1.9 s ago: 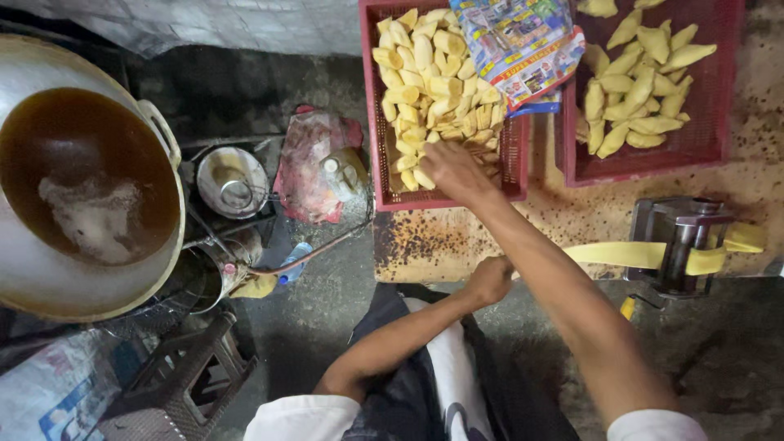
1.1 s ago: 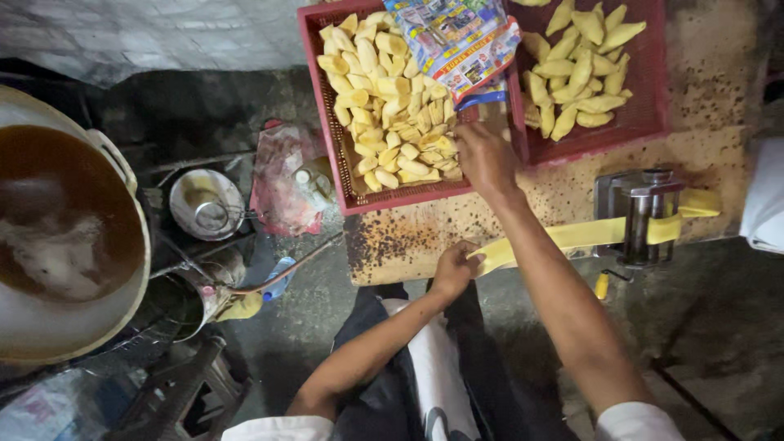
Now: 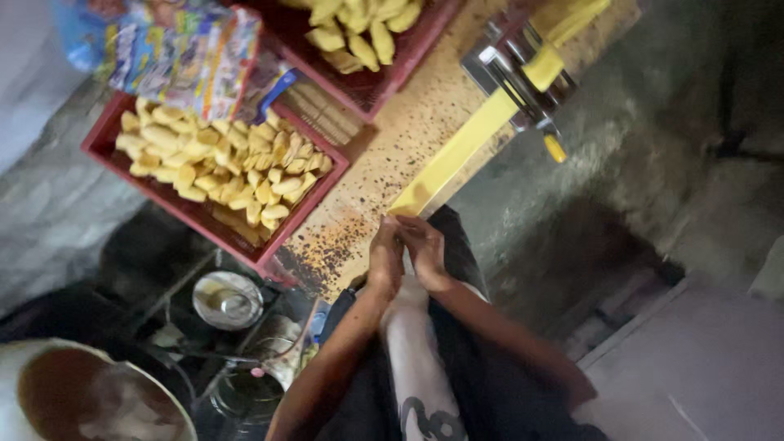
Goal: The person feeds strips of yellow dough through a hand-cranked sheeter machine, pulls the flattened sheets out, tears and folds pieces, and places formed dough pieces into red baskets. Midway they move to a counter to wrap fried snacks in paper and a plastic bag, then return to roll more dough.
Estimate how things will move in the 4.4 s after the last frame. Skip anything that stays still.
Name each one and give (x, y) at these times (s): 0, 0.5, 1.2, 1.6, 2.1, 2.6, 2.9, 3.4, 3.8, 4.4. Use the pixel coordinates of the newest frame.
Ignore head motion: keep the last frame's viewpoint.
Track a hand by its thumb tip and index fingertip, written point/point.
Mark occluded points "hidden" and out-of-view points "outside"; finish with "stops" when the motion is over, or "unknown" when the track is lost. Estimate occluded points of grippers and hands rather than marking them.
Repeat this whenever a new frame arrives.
long yellow dough strip: (472, 138) (473, 141) (481, 128) (503, 113) (537, 48) (516, 47) (514, 57) (501, 90) (501, 94) (539, 52)
pale yellow banana piece: (392, 192) (423, 213) (452, 169) (440, 168) hidden hidden hidden hidden hidden hidden
pale yellow banana piece: hidden hidden hidden hidden hidden hidden (237, 158) (473, 113) (489, 117) (530, 69)
left hand: (385, 212)/(401, 217) (434, 205)/(427, 213) (460, 155)/(464, 160) (451, 145)/(457, 151) (498, 66)/(462, 49) (433, 72)/(427, 64) (443, 78)/(442, 72) (455, 105)/(465, 102) (483, 112)/(477, 85) (536, 45)/(523, 78)
right hand: (397, 221)/(395, 212) (430, 209)/(424, 206) (457, 152)/(443, 164) (463, 137)/(457, 153) (459, 158)/(461, 168) (240, 176)/(221, 170) (235, 160)/(230, 153) (482, 107)/(495, 89) (491, 102)/(485, 101) (531, 59)/(527, 59)

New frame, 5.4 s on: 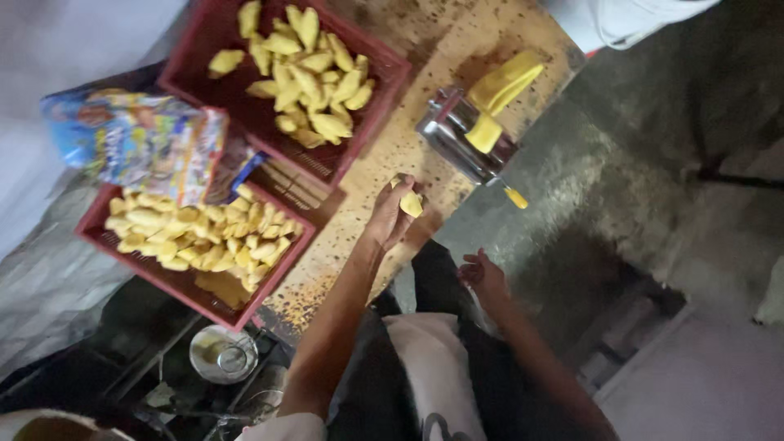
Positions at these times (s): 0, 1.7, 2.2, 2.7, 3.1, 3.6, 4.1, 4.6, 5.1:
right hand: (481, 239)/(459, 249) (554, 172)/(550, 175) (553, 180)/(550, 184) (540, 253)/(550, 251) (521, 352)/(536, 345) (513, 436)/(523, 437) outside outside outside

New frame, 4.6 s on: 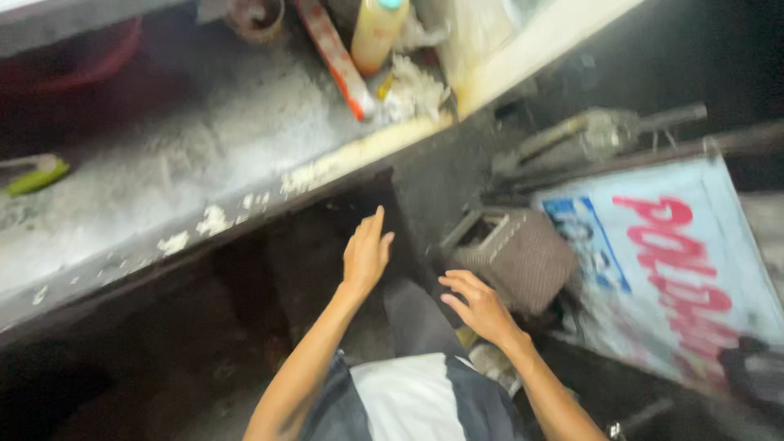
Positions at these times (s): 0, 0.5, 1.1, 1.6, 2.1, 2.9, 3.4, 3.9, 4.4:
left hand: (394, 232)/(380, 197) (435, 65)/(434, 51) (343, 241)/(334, 238) outside outside outside outside outside outside
right hand: (443, 297)/(440, 277) (439, 57)/(436, 30) (401, 63)/(411, 66) outside outside outside outside outside outside

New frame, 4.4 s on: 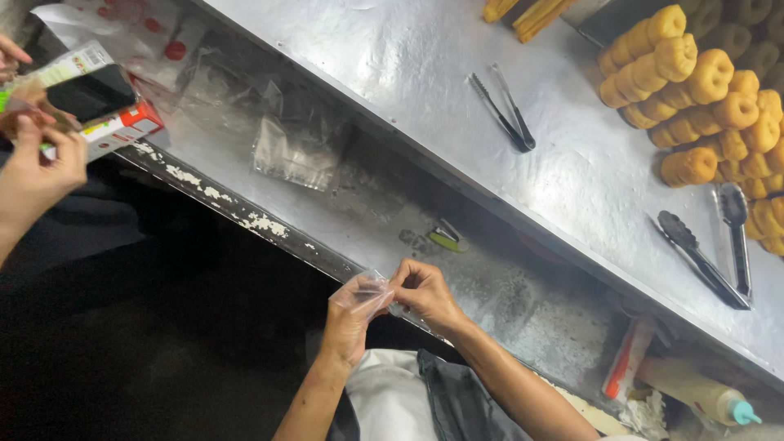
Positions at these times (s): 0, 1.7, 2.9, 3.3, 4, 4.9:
small clear plastic bag: (377, 298) outside outside outside outside outside
small metal tongs: (503, 110) outside hidden outside outside outside
left hand: (383, 288)/(380, 284) outside outside outside outside outside
right hand: (384, 286)/(394, 287) outside unknown

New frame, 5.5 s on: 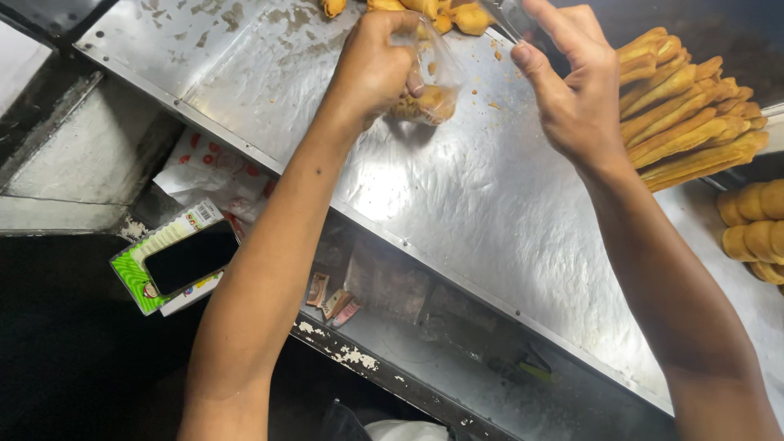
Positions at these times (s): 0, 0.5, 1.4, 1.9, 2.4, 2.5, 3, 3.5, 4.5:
small clear plastic bag: (426, 83) (391, 50) (401, 43) (372, 33) (377, 60) (376, 60) (467, 285) outside outside
small metal tongs: (511, 22) (503, 13) (441, 32) (467, 26) (451, 60) (497, 136) hidden hidden hidden
golden fried pastry: (472, 17) (472, 17) (472, 17) (442, 4) hidden hidden hidden hidden hidden
left hand: (397, 57)/(415, 22) (378, 44)/(388, 4) (386, 15)/outside (347, 40)/outside (349, 74)/(374, 6) (356, 69)/(377, 5) (439, 314)/(483, 267) outside outside
right hand: (524, 72)/(530, 35) (479, 22)/(498, 13) (492, 51)/(492, 13) (473, 60)/(480, 15) (479, 100)/(480, 81) (510, 158)/(514, 137) (528, 285)/(533, 275) outside outside

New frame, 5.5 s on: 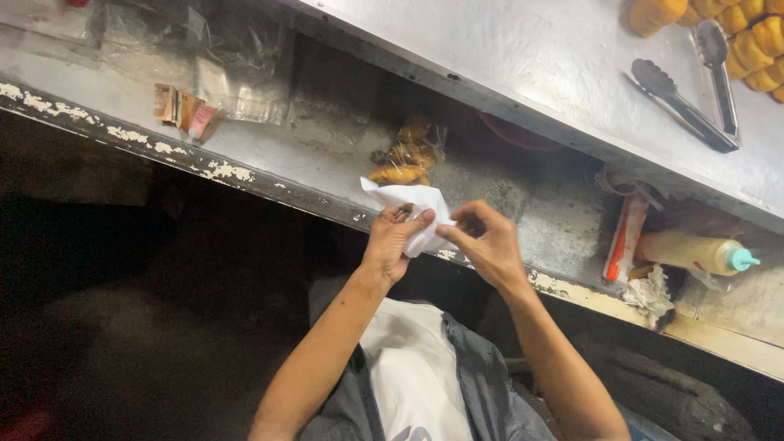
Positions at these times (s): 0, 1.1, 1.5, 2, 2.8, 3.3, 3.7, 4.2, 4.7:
small clear plastic bag: (408, 156) (406, 156) (362, 141) (332, 143) (304, 121) (305, 121) (297, 111) (306, 122) (286, 104)
white plastic bag: (414, 211) (335, 173) (365, 174) (331, 168) (277, 116) (298, 121) (293, 108) (304, 122) (282, 97)
left hand: (427, 214)/(422, 207) (309, 194)/(297, 171) (330, 170)/(346, 164) (295, 141)/(294, 139) (289, 92)/(255, 57) (281, 108)/(254, 71) (266, 99)/(261, 81) (269, 113)/(279, 91) (245, 101)/(250, 76)
right hand: (452, 226)/(458, 221) (423, 137)/(426, 136) (368, 127)/(369, 123) (338, 128)/(339, 125) (312, 153)/(310, 146) (304, 11)/outside outside (329, 95)/(316, 82) outside

